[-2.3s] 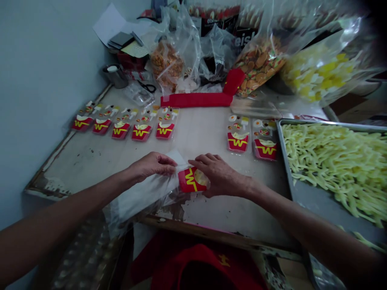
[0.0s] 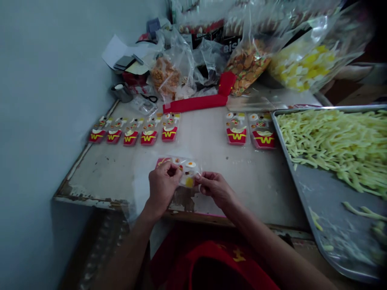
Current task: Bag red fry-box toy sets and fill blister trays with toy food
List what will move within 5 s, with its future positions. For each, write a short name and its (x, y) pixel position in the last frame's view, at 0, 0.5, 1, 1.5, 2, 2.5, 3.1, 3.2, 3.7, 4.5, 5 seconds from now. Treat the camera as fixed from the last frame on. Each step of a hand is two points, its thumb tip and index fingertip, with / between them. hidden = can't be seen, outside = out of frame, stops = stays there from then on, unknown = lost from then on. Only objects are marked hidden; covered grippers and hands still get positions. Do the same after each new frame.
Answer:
red fry-box toy set: (178, 170) (156, 178) (83, 170) stops
red fry-box toy set: (236, 129) (236, 129) (236, 129) (229, 136) (222, 147) (220, 154) (229, 155) (231, 152) (236, 146) (240, 144) (233, 151)
clear plastic bag: (180, 172) (159, 180) (82, 171) stops
clear plastic bag: hidden hidden hidden (161, 179) (154, 172) (153, 174) (158, 176) (160, 176) (170, 178) (190, 185) (194, 185)
left hand: (181, 169)/(182, 171) (149, 195)/(149, 161) (120, 155)/(112, 150) (174, 153)/(171, 149) (165, 147)/(158, 148) (165, 151)/(164, 156) (178, 157)/(177, 161) (180, 158)/(178, 161) (187, 155)/(187, 159) (202, 158)/(195, 158) (211, 163)/(199, 148)
right hand: (195, 175)/(196, 182) (158, 170)/(164, 177) (209, 155)/(210, 154) (230, 155)/(224, 154) (226, 151)/(207, 143) (221, 163)/(207, 145) (229, 166)/(213, 139) (226, 163)/(213, 134) (228, 158)/(224, 126) (230, 155)/(229, 119) (227, 160)/(227, 128)

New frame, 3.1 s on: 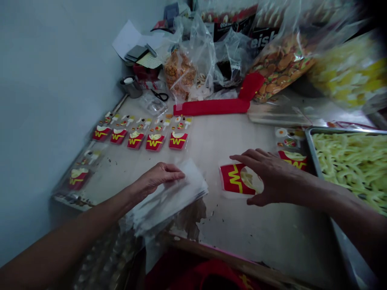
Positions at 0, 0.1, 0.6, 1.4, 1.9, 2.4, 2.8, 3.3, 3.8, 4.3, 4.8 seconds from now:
red fry-box toy set: (248, 180) (251, 177) (259, 171) (268, 172) (258, 179) (241, 201) (224, 212) (200, 208) (201, 207) (208, 204) (200, 204)
clear plastic bag: (160, 197) (163, 198) (175, 203) (199, 218) (205, 223) (183, 213) (165, 215) (163, 216) (192, 209) (204, 207) (199, 207)
left hand: (186, 176)/(184, 178) (189, 179)/(186, 179) (198, 176)/(196, 178) (216, 184)/(207, 180) (227, 194)/(213, 170) (214, 185)/(207, 172) (200, 196)/(202, 191) (186, 183)/(197, 164) (190, 186)/(185, 178) (193, 191)/(192, 191) (196, 201)/(197, 204)
right hand: (247, 196)/(231, 159) (245, 192)/(232, 154) (248, 188)/(248, 146) (254, 187)/(260, 142) (247, 191)/(254, 153) (240, 220)/(224, 179) (221, 227)/(208, 190) (191, 217)/(192, 178) (217, 230)/(225, 199) (219, 227)/(229, 198) (207, 224)/(215, 192)

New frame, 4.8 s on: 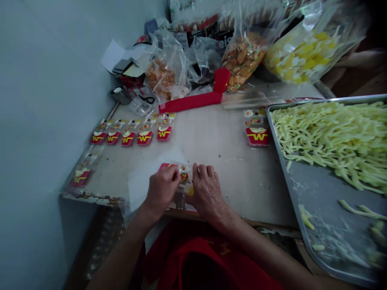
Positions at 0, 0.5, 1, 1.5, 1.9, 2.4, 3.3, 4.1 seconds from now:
red fry-box toy set: (179, 174) (175, 169) (148, 164) (96, 177) stops
red fry-box toy set: (257, 129) (257, 129) (257, 129) (257, 129) (257, 129) (258, 129) (225, 152) (222, 141)
clear plastic bag: (179, 176) (176, 173) (149, 166) (97, 177) stops
clear plastic bag: hidden hidden hidden hidden hidden hidden (149, 175) (182, 187)
left hand: (176, 173)/(178, 176) (172, 168)/(174, 170) (175, 176)/(177, 175) (112, 180)/(105, 160) (126, 162)/(115, 153) unknown
right hand: (189, 191)/(192, 165) (192, 176)/(195, 181) (171, 177)/(174, 180) (137, 156)/(144, 155) (194, 164)/(197, 162) (255, 152)/(255, 149) (227, 153)/(211, 137) (213, 150)/(210, 112)

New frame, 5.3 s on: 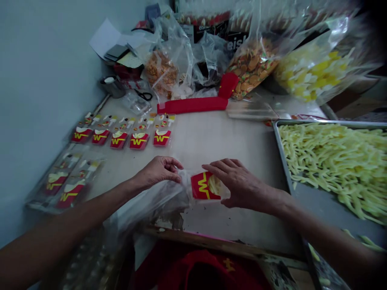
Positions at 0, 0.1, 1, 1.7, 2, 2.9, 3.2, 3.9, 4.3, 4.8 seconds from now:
red fry-box toy set: (215, 186) (209, 188) (191, 191) (188, 188) (176, 183) (75, 178) (66, 177) (43, 175) stops
red fry-box toy set: (163, 132) (163, 132) (163, 132) (163, 132) (163, 132) (163, 132) (163, 132) (166, 135) (187, 141) (196, 142)
clear plastic bag: (154, 205) (150, 205) (180, 192) (184, 190) (177, 184) (83, 175) (72, 175) (41, 175) stops
left hand: (183, 182)/(183, 170) (181, 185)/(182, 175) (167, 196)/(171, 181) (186, 194)/(185, 198) (181, 192)/(185, 195) (80, 186)/(67, 164) unknown
right hand: (224, 196)/(203, 168) (220, 197)/(197, 171) (200, 215)/(206, 185) (199, 215)/(203, 192) (199, 206)/(202, 189) (133, 173)/(142, 165) (174, 168)/(177, 165) (176, 138)/(156, 131) (192, 151)/(179, 132) (197, 155)/(189, 126)

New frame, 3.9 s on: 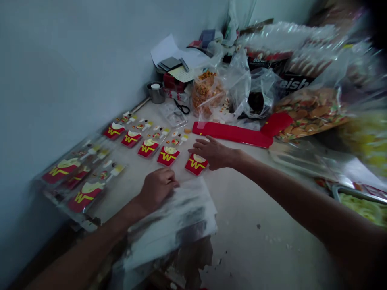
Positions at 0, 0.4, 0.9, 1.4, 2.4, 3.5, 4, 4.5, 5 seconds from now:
red fry-box toy set: (199, 158) (220, 171) (241, 185) (249, 197) (229, 204) (201, 232) (207, 232) (206, 227) (165, 232)
clear plastic bag: (162, 213) (157, 217) (163, 218) (165, 232) (171, 235) (183, 237) (202, 235) (207, 233) (169, 238)
left hand: (177, 182)/(173, 185) (180, 192)/(176, 188) (188, 192)/(181, 191) (193, 204)/(185, 201) (200, 206)/(195, 188) (183, 232)/(191, 213) (198, 223)/(199, 223) (211, 226)/(214, 232) (166, 275)/(184, 220)
right hand: (209, 165)/(190, 152) (225, 187)/(214, 160) (241, 204)/(239, 166) (245, 220)/(251, 174) (228, 222)/(228, 184) (203, 263)/(217, 224) (211, 268)/(227, 232) (236, 257)/(224, 253) (200, 238)/(198, 246)

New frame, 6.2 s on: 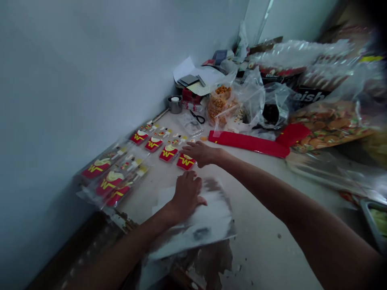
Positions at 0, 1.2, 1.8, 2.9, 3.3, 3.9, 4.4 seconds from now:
red fry-box toy set: (189, 157) (260, 199) (294, 207) (269, 206) (254, 226) (234, 224) (238, 225)
clear plastic bag: (190, 213) (193, 216) (205, 223) (213, 227) (195, 233) (199, 243) (226, 232)
left hand: (208, 203)/(201, 186) (220, 195)/(211, 197) (235, 194)/(228, 194) (243, 199)/(235, 192) (233, 216)/(231, 208) (228, 217)/(235, 205) (235, 221)/(237, 221)
right hand: (201, 163)/(181, 153) (261, 219)/(260, 184) (300, 230)/(296, 191) (272, 226)/(279, 191) (266, 249)/(251, 207) (232, 258)/(253, 221) (242, 260)/(260, 230)

